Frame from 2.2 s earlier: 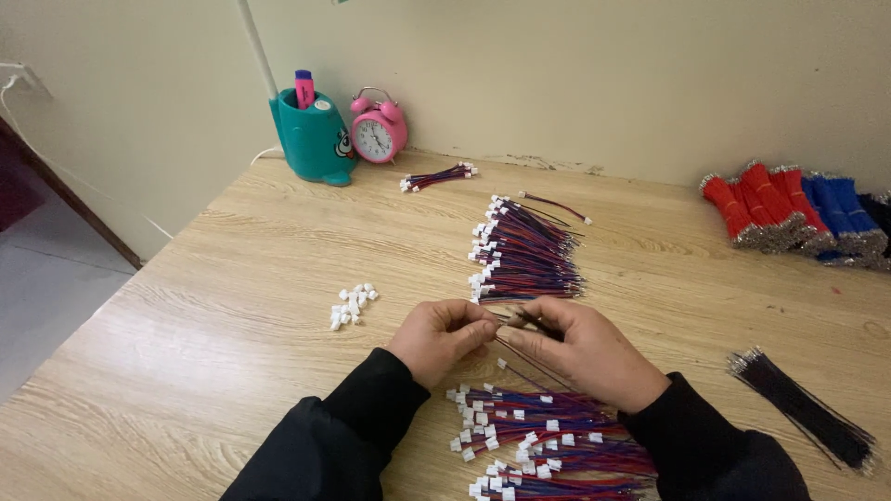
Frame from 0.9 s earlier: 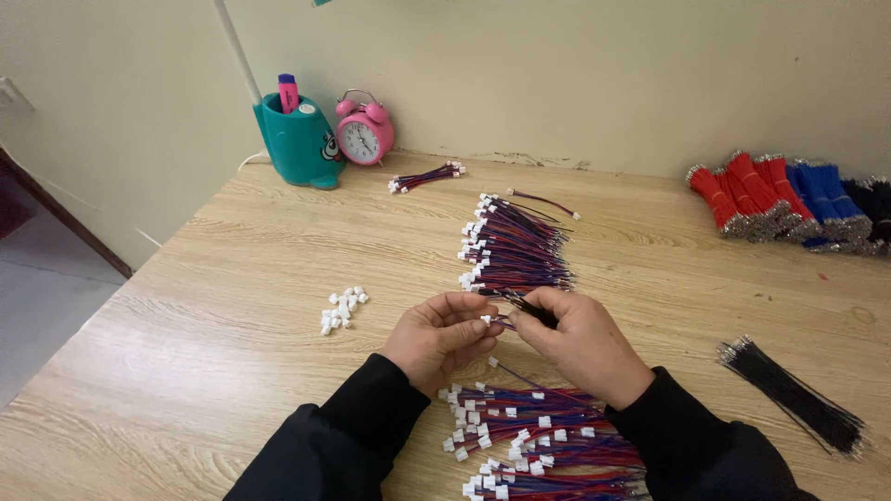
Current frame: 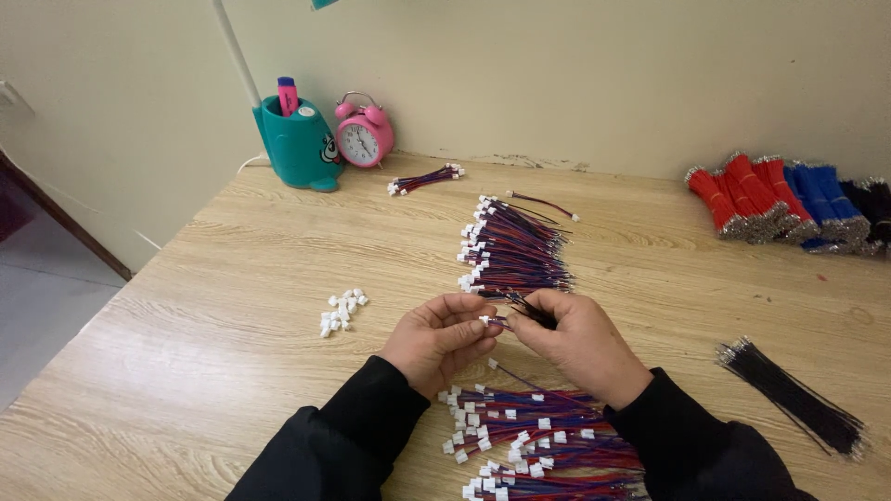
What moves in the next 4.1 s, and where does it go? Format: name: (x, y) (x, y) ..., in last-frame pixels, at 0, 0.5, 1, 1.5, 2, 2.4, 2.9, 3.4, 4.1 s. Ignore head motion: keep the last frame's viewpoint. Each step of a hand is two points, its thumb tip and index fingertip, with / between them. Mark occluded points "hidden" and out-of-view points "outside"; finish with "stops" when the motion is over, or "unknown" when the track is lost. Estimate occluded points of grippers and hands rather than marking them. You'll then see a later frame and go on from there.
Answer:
small bunch of black wires: (537, 315) (531, 317) (539, 281) (540, 291) (604, 265) (573, 282) (537, 290) (546, 282) (543, 304)
white connector with red and blue wires: (494, 320) (495, 322) (495, 304) (499, 293) hidden hidden hidden hidden hidden
white connector with red and blue wires: (507, 370) (507, 370) (507, 370) (507, 370) (507, 370) (507, 370) (507, 370) (505, 352) (505, 327)
left hand: (483, 326)/(482, 304) (489, 329)/(484, 307) (484, 317)/(481, 298) (504, 319)/(486, 275) (483, 304)/(485, 295) (488, 308)/(490, 297) (496, 317)/(494, 303) (494, 360)/(492, 335) (491, 333)/(496, 313)
right hand: (511, 320)/(511, 319) (506, 325)/(508, 323) (529, 288)/(521, 291) (521, 293)/(510, 303) (594, 236)/(571, 248) (557, 265)/(543, 260) (530, 290)/(521, 297) (535, 284)/(531, 298) (521, 304)/(518, 311)

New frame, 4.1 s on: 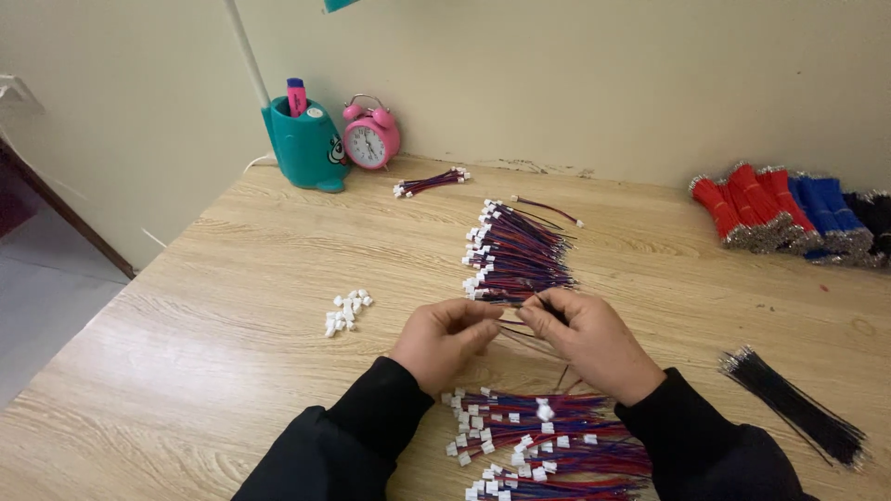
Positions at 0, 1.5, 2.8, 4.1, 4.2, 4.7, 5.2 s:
small bunch of black wires: (548, 308) (547, 310) (539, 314) (558, 271) (551, 279) (542, 315) (546, 320)
white connector with red and blue wires: hidden hidden hidden hidden hidden (501, 393) (504, 349)
left hand: (496, 336)/(501, 316) (484, 315)/(494, 304) (498, 323)/(504, 314) (481, 311)/(484, 294) (480, 330)/(485, 312) (490, 390)/(490, 377) (482, 342)/(490, 334)
right hand: (526, 308)/(524, 315) (521, 320)/(519, 320) (515, 331)/(515, 327) (557, 278)/(545, 293) (548, 289)/(539, 305) (526, 317)/(527, 330) (523, 329)/(521, 334)

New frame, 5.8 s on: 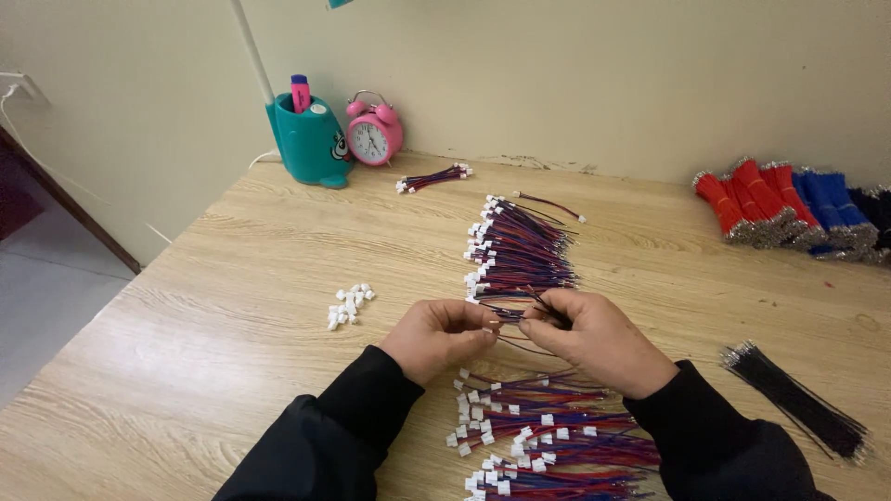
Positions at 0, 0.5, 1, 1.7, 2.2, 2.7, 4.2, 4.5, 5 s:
small bunch of black wires: (553, 312) (549, 313) (554, 305) (545, 311) (539, 311) (537, 301) (533, 319) (535, 323) (545, 313)
white connector with red and blue wires: (504, 337) (506, 325) (501, 321) (502, 319) (504, 318) (503, 306) hidden hidden hidden
white connector with red and blue wires: hidden (476, 364) (476, 364) (476, 364) (476, 364) hidden (501, 330) (499, 331) (502, 322)
left hand: (496, 343)/(499, 324) (494, 319)/(496, 310) (490, 313)/(495, 310) (488, 310)/(496, 310) (494, 311)/(500, 309) (495, 306)/(499, 302) (492, 325)/(495, 315) stops
right hand: (524, 325)/(524, 325) (521, 318)/(521, 322) (531, 320)/(534, 316) (521, 324)/(527, 323) (521, 323)/(526, 322) (522, 308)/(517, 309) (520, 326)/(513, 326) (518, 331)/(510, 326) (522, 323)/(521, 318)

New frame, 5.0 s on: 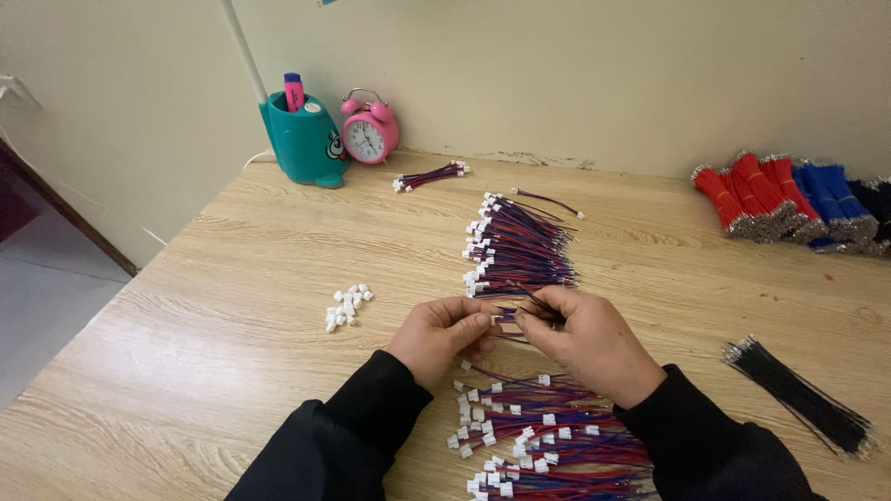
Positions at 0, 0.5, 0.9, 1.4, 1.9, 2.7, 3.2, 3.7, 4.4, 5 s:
small bunch of black wires: (544, 310) (544, 307) (540, 311) (530, 296) (545, 280) (525, 318) (537, 319) (537, 320) (533, 319) (566, 265)
white connector with red and blue wires: (477, 369) (477, 369) (477, 369) (477, 369) (477, 369) (496, 335) (501, 326) (501, 326) (501, 324) (504, 299)
left hand: (489, 320)/(498, 313) (489, 319)/(499, 312) (494, 321)/(502, 315) (494, 315)/(499, 306) (477, 357)/(478, 338) (479, 334)/(484, 325) (487, 319)/(496, 318) (488, 317)/(497, 317) (494, 318)/(499, 319) (496, 310)/(495, 286)
right hand: (522, 321)/(520, 316) (519, 323)/(520, 319) (515, 324)/(521, 323) (526, 302)/(521, 308) (539, 289)/(538, 289) (517, 329)/(513, 337) (515, 329)/(513, 327) (517, 328)/(516, 328) (512, 327)/(511, 326) (558, 271)/(550, 268)

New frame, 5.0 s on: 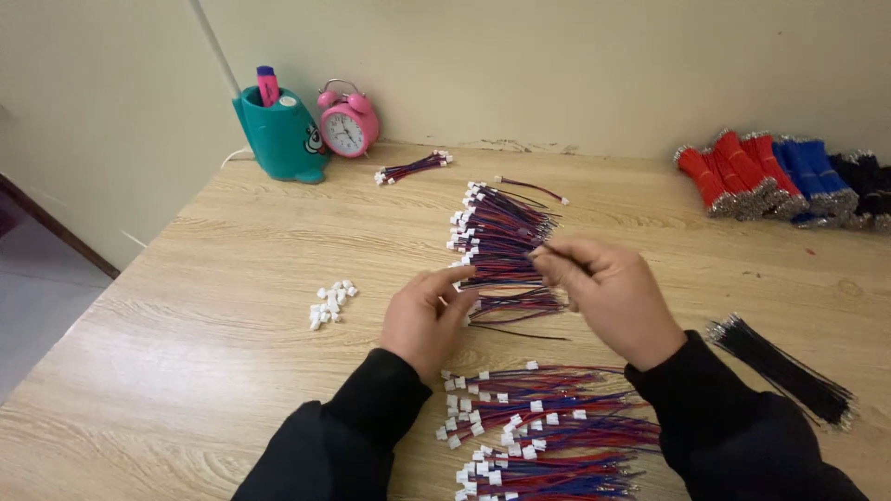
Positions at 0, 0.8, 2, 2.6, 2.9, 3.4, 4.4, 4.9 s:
small bunch of black wires: (546, 250) (542, 280) (529, 297) (521, 299) (516, 297) (521, 273) (511, 300) (517, 301)
white connector with red and blue wires: hidden (522, 340) (492, 312) (492, 314) (490, 313) (480, 294) hidden hidden
white connector with red and blue wires: hidden hidden hidden hidden hidden hidden (488, 333) (483, 312)
left hand: (480, 299)/(478, 275) (511, 348)/(515, 338) (489, 321)/(485, 302) (494, 323)/(492, 305) (493, 321)/(491, 304) (475, 311)/(477, 288) (473, 340)/(480, 330) (463, 302)/(471, 296)
right hand: (538, 257)/(530, 255) (518, 285)/(517, 289) (511, 311)/(510, 307) (504, 315)/(504, 314) (503, 311)/(502, 312) (515, 275)/(506, 275) (506, 313)/(499, 314) (501, 313)/(494, 309)

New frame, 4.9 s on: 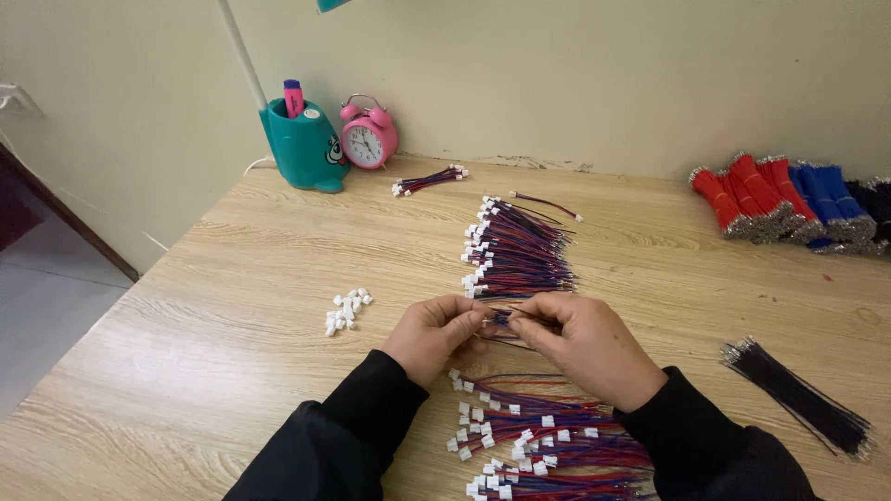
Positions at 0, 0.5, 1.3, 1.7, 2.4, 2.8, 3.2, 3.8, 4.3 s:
small bunch of black wires: (533, 316) (537, 315) (531, 316) (524, 317) (500, 368) (497, 351) (495, 333) (501, 320) (503, 318)
white connector with red and blue wires: hidden hidden hidden hidden (478, 377) (471, 367) (480, 346) (491, 320) (494, 320)
left hand: (478, 315)/(486, 310) (486, 317)/(495, 314) (496, 318)/(502, 313) (497, 318)/(501, 313) (461, 370)/(473, 362) (457, 368)/(465, 362) (469, 343)/(472, 336) (476, 315)/(481, 320) (479, 315)/(485, 321)
right hand: (518, 327)/(510, 324) (521, 328)/(518, 326) (515, 323)/(512, 327) (518, 319)/(512, 321) (493, 391)/(516, 388) (493, 368)/(505, 372) (502, 339)/(502, 350) (510, 327)/(510, 335) (515, 328)/(518, 335)

